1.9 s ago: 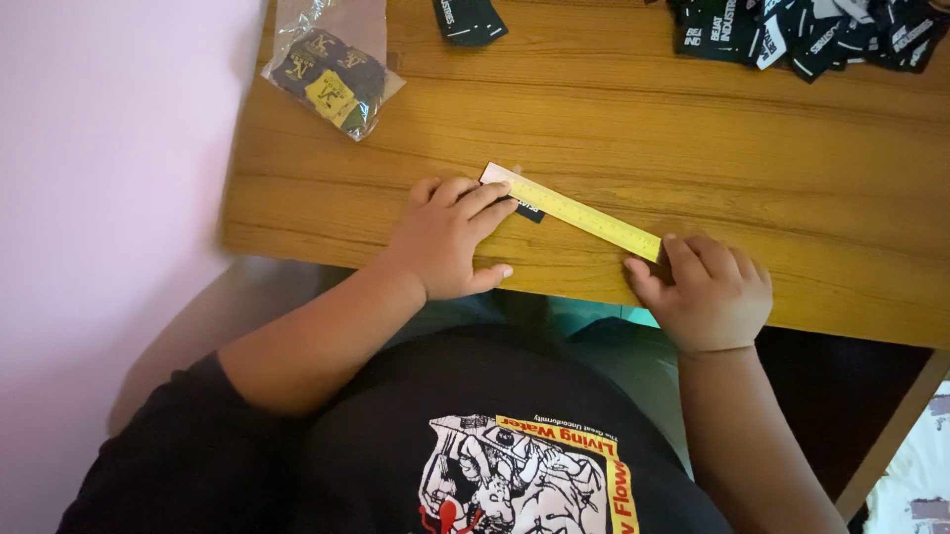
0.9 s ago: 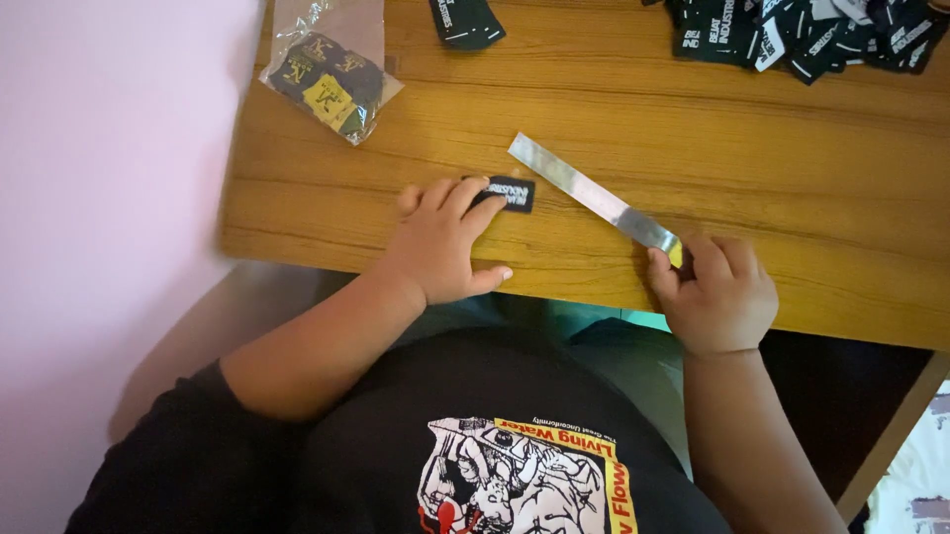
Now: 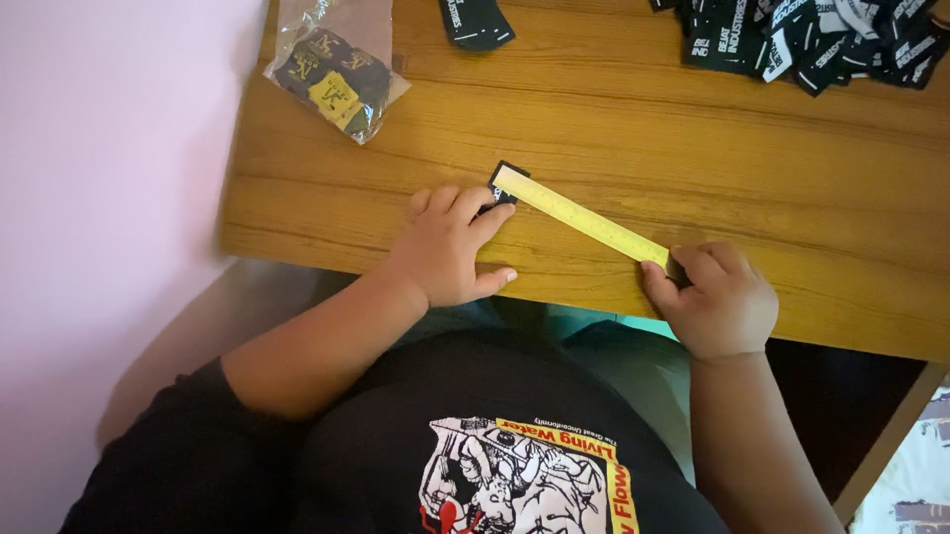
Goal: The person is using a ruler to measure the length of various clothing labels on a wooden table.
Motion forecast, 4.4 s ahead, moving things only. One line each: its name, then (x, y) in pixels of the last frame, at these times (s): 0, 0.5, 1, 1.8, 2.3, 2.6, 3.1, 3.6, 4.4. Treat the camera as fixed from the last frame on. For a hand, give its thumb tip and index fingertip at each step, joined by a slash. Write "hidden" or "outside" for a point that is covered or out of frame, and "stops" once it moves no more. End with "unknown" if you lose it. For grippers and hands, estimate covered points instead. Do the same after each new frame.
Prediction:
metal ruler: (613, 234) (614, 232) (613, 231) (635, 207) (646, 216) (646, 216) (646, 216) (646, 216) (648, 245)
black clothing label: (500, 190) (501, 195) (501, 197) (505, 202) (525, 264) (527, 283) hidden hidden hidden
left hand: (508, 276)/(511, 210) (507, 273)/(510, 211) (509, 276)/(510, 215) (511, 276)/(511, 215) (511, 301)/(510, 275) (512, 278)/(490, 269) (501, 271)/(499, 247) (505, 264)/(498, 240) (452, 69)/(451, 27)
right hand: (648, 265)/(677, 254) (650, 264)/(676, 253) (652, 262)/(677, 261) (678, 251)/(694, 239) (533, 317)/(543, 260) (542, 303)/(551, 306) (832, 28)/(843, 42) (705, 187)/(718, 141) (673, 312)/(683, 273)

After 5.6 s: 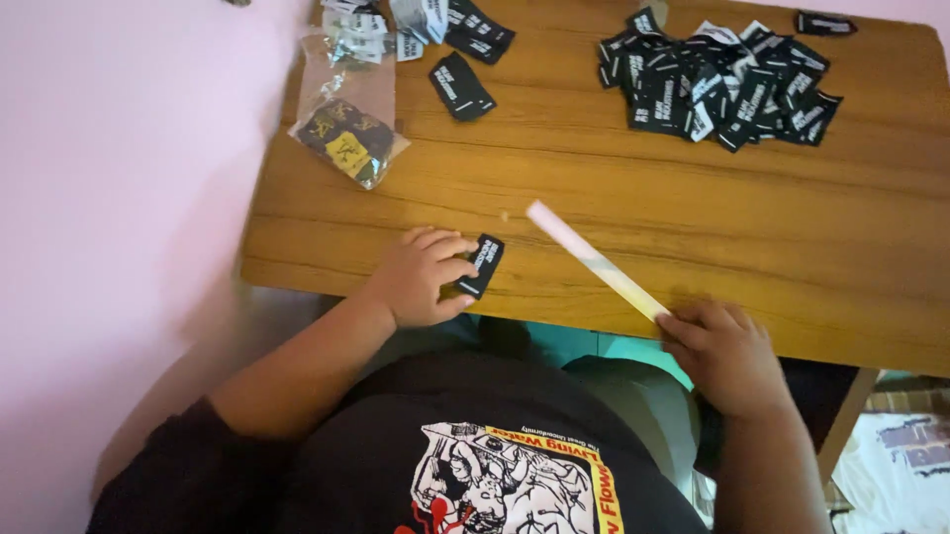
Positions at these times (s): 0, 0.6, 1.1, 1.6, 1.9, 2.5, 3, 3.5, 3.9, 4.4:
metal ruler: (620, 282) (586, 285) (585, 276) stops
left hand: (469, 302)/(474, 273) (479, 295)/(479, 270) (477, 293)/(480, 259) stops
right hand: (666, 344)/(660, 318) (635, 310)/(636, 296) (630, 300)/(633, 279) (626, 300)/(629, 279) (627, 296)/(630, 276) (629, 296)/(632, 276) (629, 294)/(632, 279) stops

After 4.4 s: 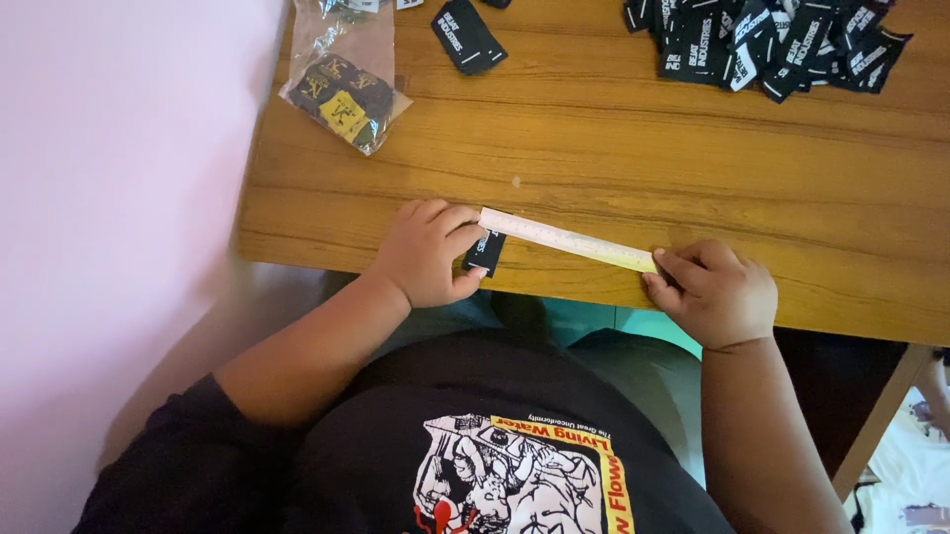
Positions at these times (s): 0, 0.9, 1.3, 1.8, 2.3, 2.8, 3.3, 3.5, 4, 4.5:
metal ruler: (603, 251) (604, 250) (604, 250) (603, 252) (603, 251) (604, 251) (625, 212) (617, 223) (612, 240) (616, 250)
black clothing label: (485, 245) (486, 245) (486, 244) (487, 244) (485, 246) (486, 248) (533, 190) (532, 196) (533, 198) (528, 191)
left hand: (481, 273)/(482, 234) (481, 271)/(484, 233) (481, 270)/(485, 233) (481, 271)/(485, 234) (477, 272)/(484, 236) (477, 276)/(483, 237) (540, 259)/(530, 191) (537, 257)/(532, 193) (527, 261)/(526, 207) (522, 250)/(520, 195)
right hand: (649, 271)/(661, 253) (651, 267)/(660, 255) (651, 268)/(662, 255) (650, 270)/(664, 256) (650, 269)/(662, 256) (651, 271)/(664, 253) (672, 249)/(687, 234) (665, 253)/(680, 240) (664, 264)/(677, 256) (664, 269)/(680, 254)

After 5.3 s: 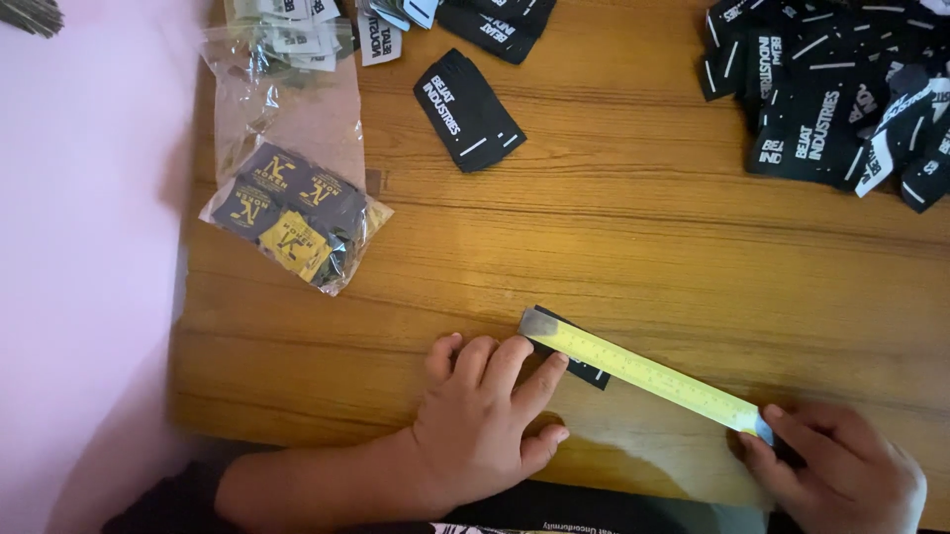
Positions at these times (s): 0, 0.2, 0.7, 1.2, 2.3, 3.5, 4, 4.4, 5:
metal ruler: (671, 384) (671, 384) (672, 387) (673, 387) (675, 388) (669, 376) (688, 341) (687, 363) (679, 358)
black clothing label: (568, 349) (569, 348) (572, 348) (571, 349) (571, 346) (575, 330) (556, 325) (551, 327) (559, 342)
right hand: (740, 430)/(771, 412) (742, 428)/(771, 412) (749, 430)/(775, 412) (750, 424)/(774, 415) (740, 425)/(778, 416) (745, 412)/(768, 411) (761, 391)/(785, 388) (774, 409)/(792, 411) (763, 409)/(784, 407)

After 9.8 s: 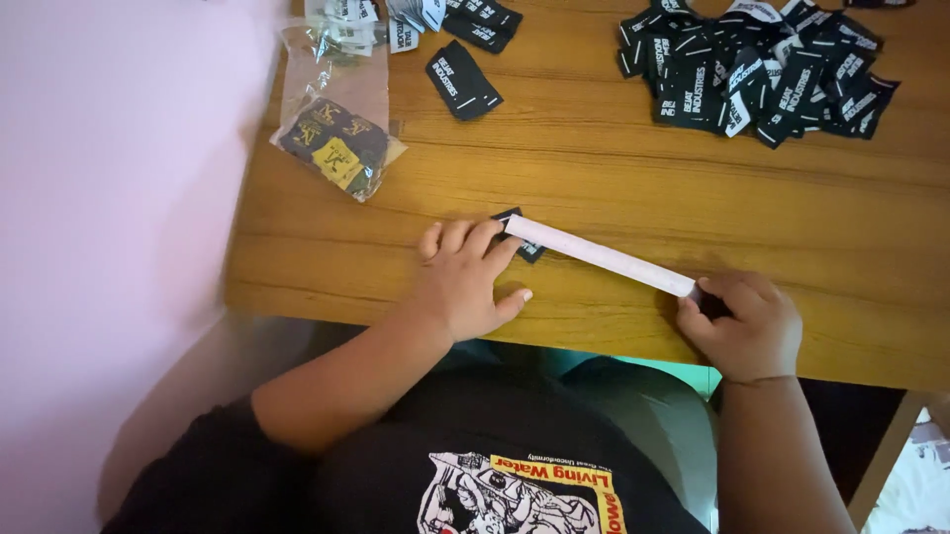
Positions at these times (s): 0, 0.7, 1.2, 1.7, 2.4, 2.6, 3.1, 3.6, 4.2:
left hand: (525, 293)/(515, 240) (534, 313)/(528, 251) (534, 319)/(532, 251) (536, 316)/(534, 248) (535, 314)/(532, 247) (535, 314)/(531, 245) (536, 311)/(533, 245) (534, 313)/(530, 244) (534, 302)/(506, 237)
right hand: (690, 296)/(703, 285) (672, 293)/(692, 279) (669, 292)/(684, 279) (669, 289)/(681, 276) (670, 295)/(682, 277) (672, 293)/(681, 275) (673, 291)/(679, 275) (679, 284)/(691, 271) (680, 296)/(694, 281)

